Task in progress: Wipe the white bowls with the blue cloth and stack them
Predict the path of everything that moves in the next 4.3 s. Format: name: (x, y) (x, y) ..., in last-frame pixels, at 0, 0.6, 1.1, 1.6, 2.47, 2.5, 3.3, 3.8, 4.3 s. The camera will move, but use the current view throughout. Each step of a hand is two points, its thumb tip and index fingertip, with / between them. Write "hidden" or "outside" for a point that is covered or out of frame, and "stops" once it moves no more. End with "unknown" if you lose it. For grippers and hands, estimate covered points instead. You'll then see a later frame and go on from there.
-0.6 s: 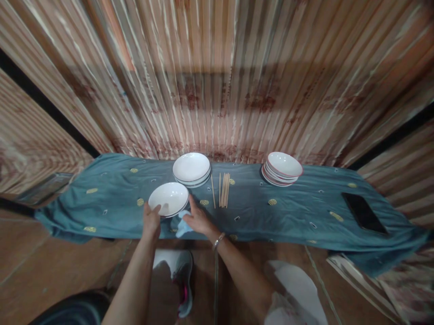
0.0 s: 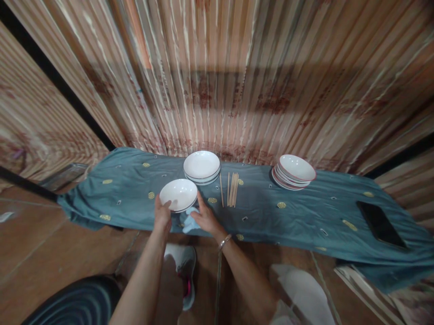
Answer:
blue cloth: (190, 220) (191, 223) (240, 224) (252, 205) (245, 204) (245, 204) (251, 198) (247, 211) (247, 199)
white bowl: (178, 195) (176, 194) (216, 193) (250, 202) (253, 200) stops
left hand: (170, 198)/(163, 189) (168, 201)/(155, 188) (212, 199)/(194, 183) (244, 204)/(233, 190) (241, 195)/(240, 187) (241, 195)/(240, 187) (245, 198)/(241, 188) stops
right hand: (192, 213)/(197, 191) (191, 213)/(198, 192) (241, 213)/(236, 199) (254, 213)/(256, 197) (245, 212)/(238, 203) (245, 211)/(238, 201) (254, 207)/(249, 198) (253, 214)/(243, 210) (247, 208)/(242, 192)

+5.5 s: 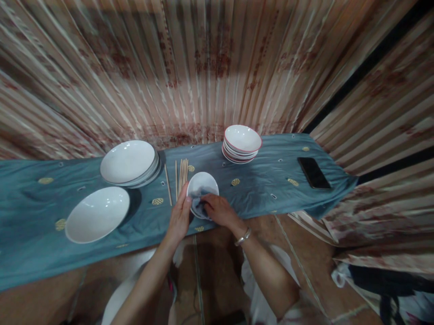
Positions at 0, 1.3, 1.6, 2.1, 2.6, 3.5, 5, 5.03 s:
blue cloth: (200, 200) (203, 185) (204, 192) (199, 200) (199, 188) (203, 201) (205, 185) (205, 185)
right hand: (206, 204)/(196, 203) (207, 197)/(200, 184) (206, 198)/(203, 197) (199, 202)/(193, 204) (200, 200)/(190, 188) (209, 208)/(200, 211) (214, 187)/(209, 186) (215, 187)/(210, 187)

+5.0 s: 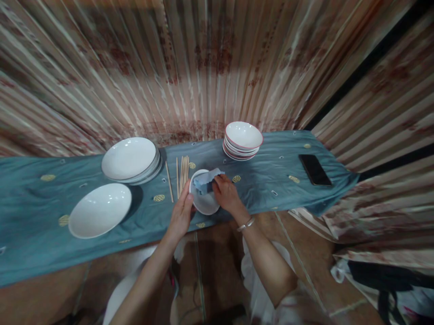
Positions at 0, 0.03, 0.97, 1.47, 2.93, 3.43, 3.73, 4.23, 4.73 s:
blue cloth: (206, 181) (206, 181) (206, 215) (189, 197) (202, 174) (204, 185) (206, 196) (201, 201) (201, 187)
right hand: (214, 183)/(210, 183) (215, 184)/(211, 183) (211, 215)/(206, 212) (191, 200)/(191, 198) (202, 177)/(200, 178) (211, 187)/(206, 183) (214, 198)/(208, 196) (207, 208)/(194, 204) (201, 199)/(193, 187)

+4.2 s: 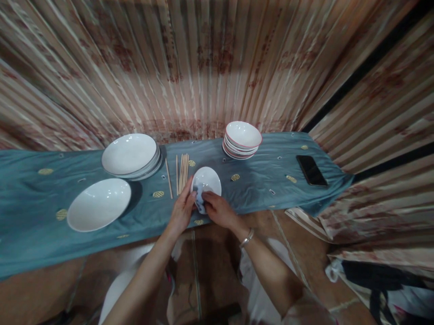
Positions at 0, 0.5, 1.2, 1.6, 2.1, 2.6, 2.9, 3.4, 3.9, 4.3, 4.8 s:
blue cloth: (200, 198) (200, 184) (202, 192) (199, 196) (202, 180) (210, 187) (204, 194) (199, 199) (200, 185) (203, 192) (204, 200)
right hand: (206, 204)/(193, 200) (200, 195)/(193, 183) (210, 201)/(201, 198) (203, 201)/(189, 198) (201, 194)/(195, 178) (213, 194)/(210, 189) (210, 202)/(205, 201) (201, 204)/(190, 198) (201, 196)/(193, 185) (204, 200)/(199, 197) (204, 206)/(200, 209)

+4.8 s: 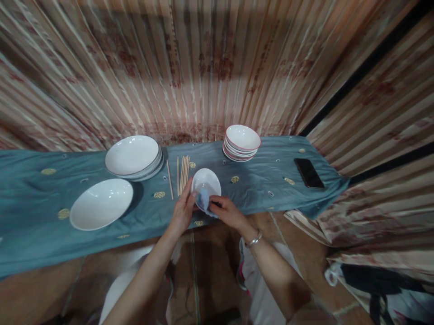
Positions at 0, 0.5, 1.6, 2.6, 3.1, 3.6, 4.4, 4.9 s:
blue cloth: (205, 200) (231, 196) (244, 191) (256, 163) (251, 164) (248, 164) (195, 200) (138, 226)
white bowl: (206, 189) (204, 188) (220, 166) (246, 132) (244, 135) stops
left hand: (199, 190)/(193, 178) (195, 188)/(188, 177) (207, 171)/(200, 161) (232, 133)/(231, 129) (230, 135)/(230, 137) (231, 133)/(225, 127) (153, 189)/(142, 174) (59, 210)/(52, 202)
right hand: (204, 206)/(201, 209) (234, 188)/(229, 192) (245, 172)/(239, 172) (265, 150)/(263, 143) (260, 151)/(260, 143) (256, 153)/(258, 144) (194, 184)/(190, 183) (125, 206)/(130, 204)

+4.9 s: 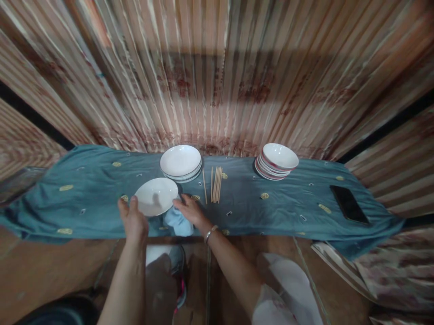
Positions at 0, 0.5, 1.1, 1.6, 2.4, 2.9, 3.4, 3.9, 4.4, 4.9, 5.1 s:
blue cloth: (179, 220) (179, 228) (243, 227) (239, 194) (236, 196) (232, 203) (233, 186) (239, 186) (238, 200) (232, 201) (232, 192)
white bowl: (156, 197) (162, 198) (220, 194) (237, 198) stops
right hand: (172, 201)/(175, 200) (179, 207)/(178, 208) (239, 203)/(235, 207) (253, 195)/(250, 183) (238, 208)/(230, 201) (236, 209)/(225, 205) (233, 197)/(228, 183) (238, 200)/(234, 187) (240, 208)/(233, 208) (234, 209)/(223, 199) (232, 205)/(224, 194)

